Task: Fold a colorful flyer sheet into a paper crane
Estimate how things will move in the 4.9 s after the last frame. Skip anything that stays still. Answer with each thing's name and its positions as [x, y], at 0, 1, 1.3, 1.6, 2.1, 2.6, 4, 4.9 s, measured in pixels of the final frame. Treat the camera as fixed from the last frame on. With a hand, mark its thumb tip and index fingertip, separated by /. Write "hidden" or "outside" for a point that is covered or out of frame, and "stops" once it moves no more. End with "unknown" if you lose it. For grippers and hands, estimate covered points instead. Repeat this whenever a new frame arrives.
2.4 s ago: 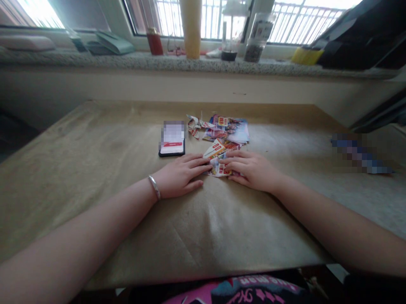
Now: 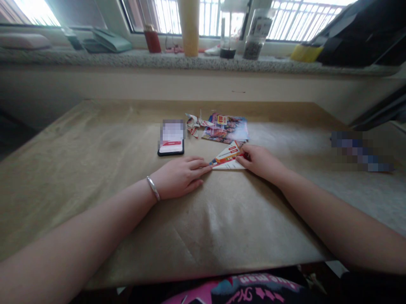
folded colorful flyer sheet: [231, 158] [227, 154] [224, 158] [223, 158] [223, 157] [223, 158] [222, 158] [216, 161]
left hand: [203, 181]/[214, 169] [204, 183]/[216, 170] [204, 181]/[214, 171] [204, 180]/[215, 170] [205, 177]/[214, 171] [206, 177]/[216, 171] [195, 175]/[207, 175] [204, 179]/[216, 171]
right hand: [238, 158]/[242, 161] [220, 163]/[224, 165] [218, 164]/[225, 164] [218, 165]/[224, 164] [219, 164]/[225, 165] [219, 163]/[225, 165] [220, 164]/[224, 165] [220, 169]/[215, 170]

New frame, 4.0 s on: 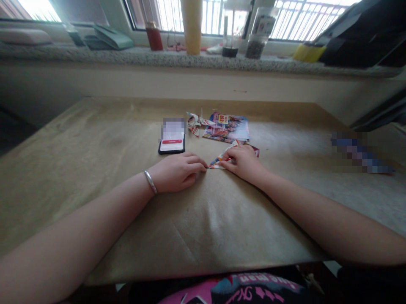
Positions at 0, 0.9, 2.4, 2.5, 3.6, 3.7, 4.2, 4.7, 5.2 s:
left hand: [196, 174]/[207, 174] [204, 177]/[216, 169] [206, 176]/[217, 170] [206, 177]/[216, 170] [199, 172]/[208, 168] [199, 172]/[208, 168] [197, 171]/[206, 168] [196, 169]/[205, 168] [193, 168]/[200, 169]
right hand: [220, 163]/[224, 164] [220, 167]/[215, 169] [234, 169]/[224, 170] [234, 168]/[225, 170] [227, 169]/[217, 168] [228, 168]/[217, 168] [234, 170]/[222, 169] [236, 168]/[228, 170] [244, 167]/[235, 171]

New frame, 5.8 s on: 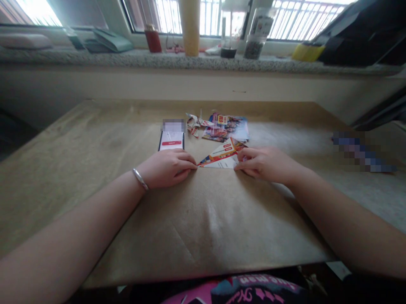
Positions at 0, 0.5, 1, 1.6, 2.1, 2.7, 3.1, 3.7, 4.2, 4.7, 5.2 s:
folded colorful flyer sheet: [224, 156] [225, 156] [225, 157] [224, 156] [218, 158] [214, 163] [215, 163] [216, 165] [216, 166] [213, 166] [212, 166]
left hand: [189, 170]/[198, 171] [189, 170]/[197, 171] [189, 169]/[197, 172] [188, 170]/[193, 174] [194, 170]/[205, 166] [198, 174]/[210, 171] [199, 174]/[212, 172] [199, 174]/[211, 171] [204, 182]/[214, 172] [193, 169]/[201, 167] [193, 168]/[203, 161]
right hand: [245, 167]/[237, 171] [251, 168]/[244, 172] [257, 169]/[251, 173] [240, 168]/[236, 159] [236, 165]/[230, 164] [233, 158]/[224, 159] [232, 160]/[222, 155] [231, 171]/[229, 166] [222, 170]/[226, 170] [223, 170]/[222, 168] [229, 180]/[232, 175]

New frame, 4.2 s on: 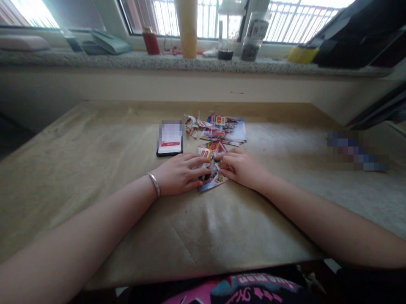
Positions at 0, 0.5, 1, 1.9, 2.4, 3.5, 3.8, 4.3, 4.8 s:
folded colorful flyer sheet: [214, 166] [212, 166] [210, 167] [211, 159] [214, 155] [212, 154] [211, 158] stops
left hand: [203, 182]/[213, 173] [192, 170]/[200, 167] [192, 169]/[202, 162] [191, 171]/[195, 169] [193, 163]/[191, 159] [189, 162]/[189, 161] [187, 160]/[191, 164] [199, 176]/[201, 169] [201, 181]/[199, 180]
right hand: [220, 171]/[224, 171] [221, 171]/[220, 169] [227, 180]/[230, 175] [240, 169]/[237, 173] [235, 159]/[239, 164] [239, 160]/[240, 161] [237, 166]/[235, 167] [230, 171]/[226, 169] [228, 172]/[226, 174]

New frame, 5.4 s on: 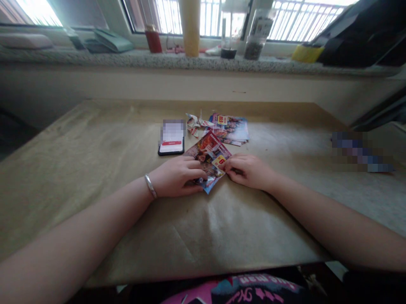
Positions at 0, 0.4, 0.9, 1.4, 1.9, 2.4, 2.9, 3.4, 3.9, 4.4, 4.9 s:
left hand: [204, 187]/[206, 181] [199, 180]/[197, 183] [207, 170]/[202, 173] [203, 167]/[196, 170] [202, 166]/[194, 167] [201, 165]/[194, 167] [203, 177]/[202, 173] [204, 175]/[205, 170] [204, 176]/[208, 169] [207, 177]/[213, 168] [209, 177]/[217, 165]
right hand: [230, 172]/[228, 176] [228, 174]/[226, 177] [227, 170]/[224, 173] [226, 169]/[223, 169] [225, 169]/[222, 169] [224, 169]/[220, 168] [224, 168]/[220, 167] [224, 169]/[219, 167] [225, 169]/[220, 168] [228, 167]/[226, 165] [237, 166]/[233, 167]

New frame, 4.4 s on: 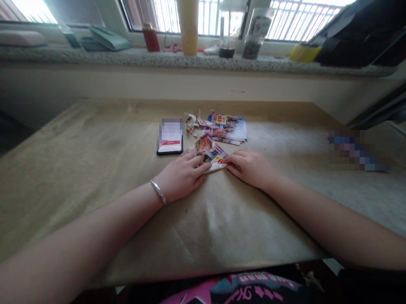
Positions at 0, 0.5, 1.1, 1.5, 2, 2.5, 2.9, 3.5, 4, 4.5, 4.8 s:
left hand: [206, 176]/[212, 167] [208, 177]/[216, 165] [208, 177]/[215, 165] [209, 181]/[215, 165] [209, 182]/[218, 168] stops
right hand: [227, 166]/[225, 164] [235, 165]/[232, 166] [228, 169]/[219, 170] [230, 170]/[222, 171] [234, 170]/[223, 170] [239, 168]/[228, 169] [248, 164]/[235, 167] [253, 162]/[240, 166] [239, 168]/[228, 170] [233, 170]/[220, 172] [233, 170]/[221, 172]

